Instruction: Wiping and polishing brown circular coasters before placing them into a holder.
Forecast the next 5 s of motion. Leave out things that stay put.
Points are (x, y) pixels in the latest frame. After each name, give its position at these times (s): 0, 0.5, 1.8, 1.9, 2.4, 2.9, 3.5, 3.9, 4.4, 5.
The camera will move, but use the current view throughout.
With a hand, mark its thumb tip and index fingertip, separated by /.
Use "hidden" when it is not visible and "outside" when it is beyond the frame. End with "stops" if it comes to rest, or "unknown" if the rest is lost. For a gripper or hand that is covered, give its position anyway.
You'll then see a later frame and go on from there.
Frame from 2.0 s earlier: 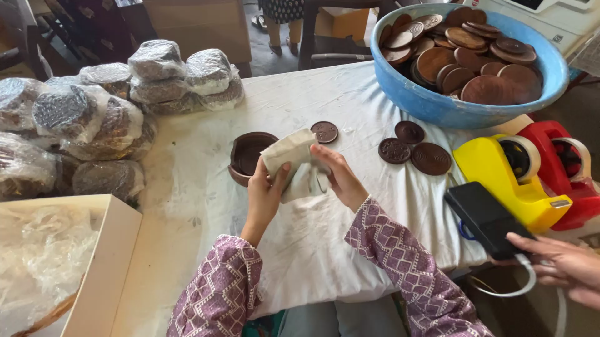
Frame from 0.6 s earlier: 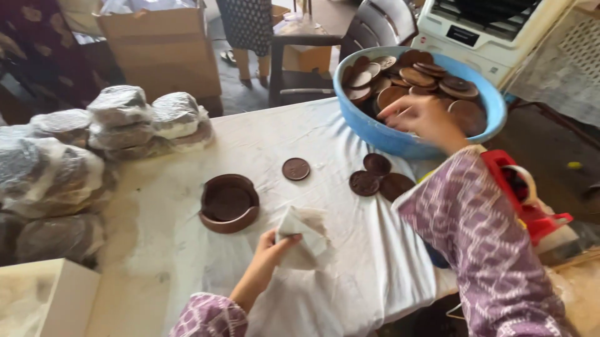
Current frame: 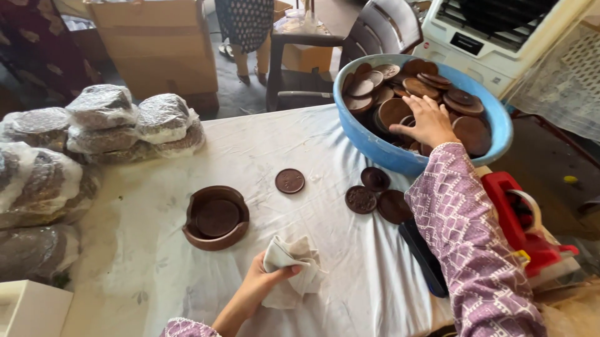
white polishing cloth: (292, 268) (291, 258) (312, 182) (311, 182) (293, 194) (238, 209) (223, 249) (284, 193) (278, 206) (276, 202)
reddish-brown wooden coaster: (395, 113) (413, 92) (275, 281) (272, 281) (255, 242) (248, 238) (239, 232) (267, 251) (248, 244) (275, 261)
left hand: (297, 267)/(297, 257) (294, 258)/(294, 248) (302, 276)/(276, 228) (300, 280)/(276, 231) (241, 214)/(260, 205) (214, 224)/(269, 204) (188, 228)/(245, 202) (288, 271)/(279, 210) (249, 228)/(224, 194) (261, 249)/(282, 214)
right hand: (390, 125)/(403, 97) (390, 111)/(424, 74) (327, 178)/(323, 171) (326, 177)/(321, 170) (296, 205)/(295, 201) (255, 238)/(254, 195) (238, 258)/(232, 216) (297, 207)/(275, 191) (287, 205)/(275, 199) (276, 219)/(280, 185)

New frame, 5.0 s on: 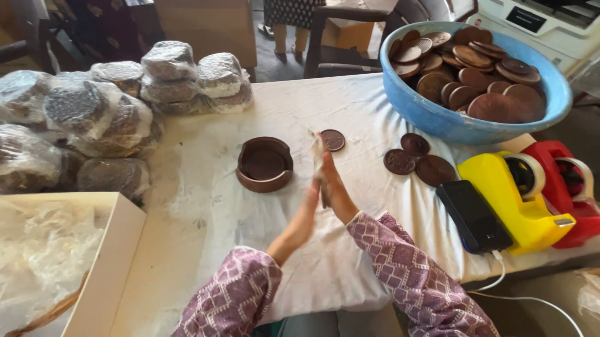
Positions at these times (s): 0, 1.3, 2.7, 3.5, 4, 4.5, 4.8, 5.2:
white polishing cloth: (317, 154) (293, 168) (292, 186) (313, 166) (318, 161) (274, 195) (303, 161) (296, 170)
reddish-brown wooden coaster: (323, 187) hidden (306, 163) (301, 167) (300, 182) (307, 188) (312, 193) (290, 184)
left hand: (306, 186)/(322, 164) (268, 169)/(310, 160) (276, 168)/(302, 158) (311, 196)/(310, 158) (300, 178)/(307, 165) (252, 176)/(291, 161) (316, 207)/(298, 162) (314, 196)/(294, 155)
right hand: (318, 168)/(321, 141) (294, 188)/(299, 148) (284, 203)/(289, 160) (326, 164)/(302, 155) (317, 162)/(309, 158) (280, 210)/(276, 167) (318, 178)/(310, 155) (308, 169)/(287, 168)

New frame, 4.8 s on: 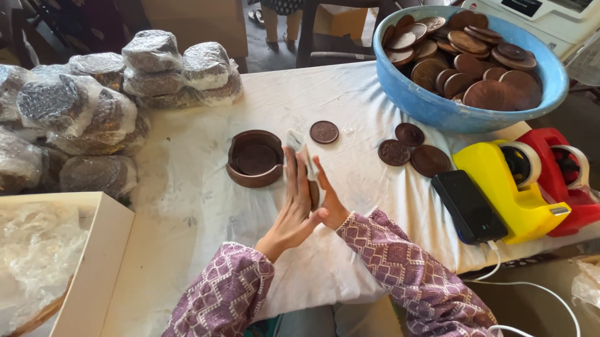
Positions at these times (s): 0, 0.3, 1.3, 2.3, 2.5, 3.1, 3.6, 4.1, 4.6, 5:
white polishing cloth: (300, 154) (293, 164) (293, 162) (326, 153) (325, 154) (307, 158) (315, 159) (315, 155) (286, 166) (297, 153)
reddish-brown wooden coaster: (310, 187) (287, 179) hidden (294, 173) (302, 172) (300, 171) (298, 170) (296, 174) (304, 178) (311, 182)
left hand: (315, 201)/(295, 156) (312, 190)/(291, 149) (294, 181)/(303, 160) (293, 170)/(297, 161) (293, 171)/(304, 164) (287, 187)/(308, 162) (315, 201)/(307, 156) (286, 171)/(291, 157) (267, 171)/(298, 155) (318, 206)/(309, 159)
right hand: (316, 172)/(307, 148) (305, 163)/(284, 163) (293, 186)/(289, 145) (309, 165)/(310, 158) (315, 158)/(317, 147) (309, 168)/(317, 142) (325, 152)/(305, 151) (312, 158)/(309, 152) (286, 192)/(287, 149) (328, 162)/(302, 154)

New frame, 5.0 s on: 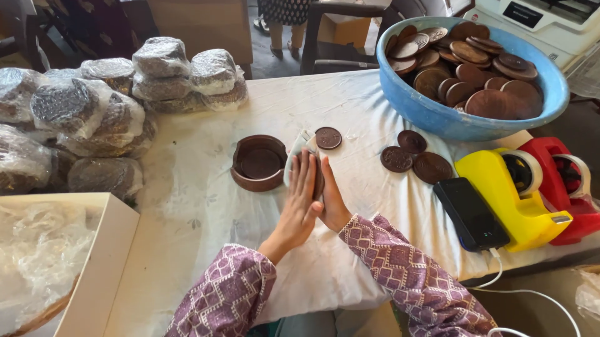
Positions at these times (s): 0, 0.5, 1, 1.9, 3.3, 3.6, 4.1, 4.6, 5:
white polishing cloth: (299, 152) (326, 157) (288, 174) (316, 149) (329, 154) (352, 136) (422, 162) (317, 147) (267, 169)
reddish-brown wooden coaster: (313, 178) (295, 167) (299, 155) (299, 164) (252, 165) stops
dark brown ridged coaster: (432, 168) (432, 168) (432, 168) (432, 168) (432, 168) (432, 168) (414, 163) (288, 188) (292, 188)
left hand: (320, 202)/(312, 157) (306, 174)/(265, 139) (270, 164)/(299, 151) (292, 169)/(291, 157) (246, 154)/(256, 153) (285, 170)/(287, 170) (281, 169)/(284, 169) (273, 162)/(296, 155) (235, 162)/(274, 154)
right hand: (329, 161)/(304, 153) (310, 164)/(310, 157) (284, 197)/(290, 154) (314, 156)/(310, 150) (333, 146)/(332, 142) (355, 134)/(356, 127) (416, 183)/(423, 147) (314, 146)/(317, 132) (272, 188)/(270, 161)

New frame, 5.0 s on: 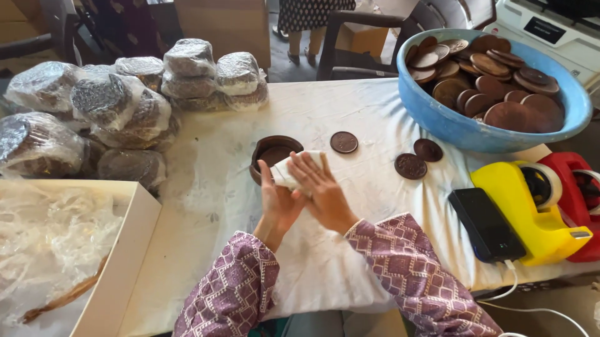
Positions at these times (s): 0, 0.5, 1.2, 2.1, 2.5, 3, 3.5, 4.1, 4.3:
white polishing cloth: (291, 170) (321, 160) (325, 172) (308, 176) (343, 160) (344, 163) (318, 167) (329, 160) (328, 167)
dark brown ridged coaster: (320, 188) (325, 189) (314, 174) (323, 159) (340, 175) (326, 168) (312, 176) (326, 186) (318, 174)
left hand: (259, 163)/(297, 156) (302, 186)/(312, 158) (321, 181)/(314, 150) (285, 171)/(310, 163) (338, 201)/(339, 169) (324, 184)/(323, 157) (297, 170)/(312, 163) (333, 197)/(323, 160) (328, 192)/(323, 156)
right hand: (295, 189)/(294, 163) (327, 171)/(321, 149) (322, 167)/(315, 168) (298, 199)/(306, 160) (354, 161)/(342, 150) (345, 157)/(335, 157) (321, 178)/(319, 155) (335, 170)/(329, 148) (340, 162)/(315, 162)

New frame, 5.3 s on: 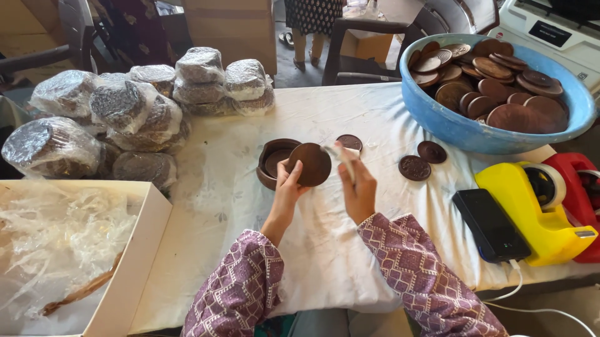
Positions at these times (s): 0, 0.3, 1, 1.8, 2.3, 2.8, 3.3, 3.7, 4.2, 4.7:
white polishing cloth: (341, 157) (314, 171) (333, 178) (321, 163) (331, 165) (343, 164) (341, 161) (325, 165) (329, 168) (341, 162)
dark brown ridged coaster: (309, 165) (312, 164) (318, 164) (309, 160) (316, 168) (324, 176) (309, 174) (311, 173) (314, 173) (318, 179)
left hand: (297, 162)/(299, 158) (291, 170)/(319, 162) (337, 198)/(323, 158) (296, 165)/(308, 158) (331, 195)/(330, 198) (327, 181)/(301, 150) (301, 168)/(310, 160) (323, 192)/(328, 170) (340, 207)/(324, 162) (313, 176)/(314, 163)
right hand: (340, 163)/(340, 151) (310, 188)/(308, 157) (341, 160)/(321, 159) (320, 175)/(323, 151) (334, 168)/(343, 142) (344, 157)/(334, 153) (337, 162)/(338, 148) (327, 174)/(329, 144) (338, 161)/(319, 161) (334, 161)/(331, 155)

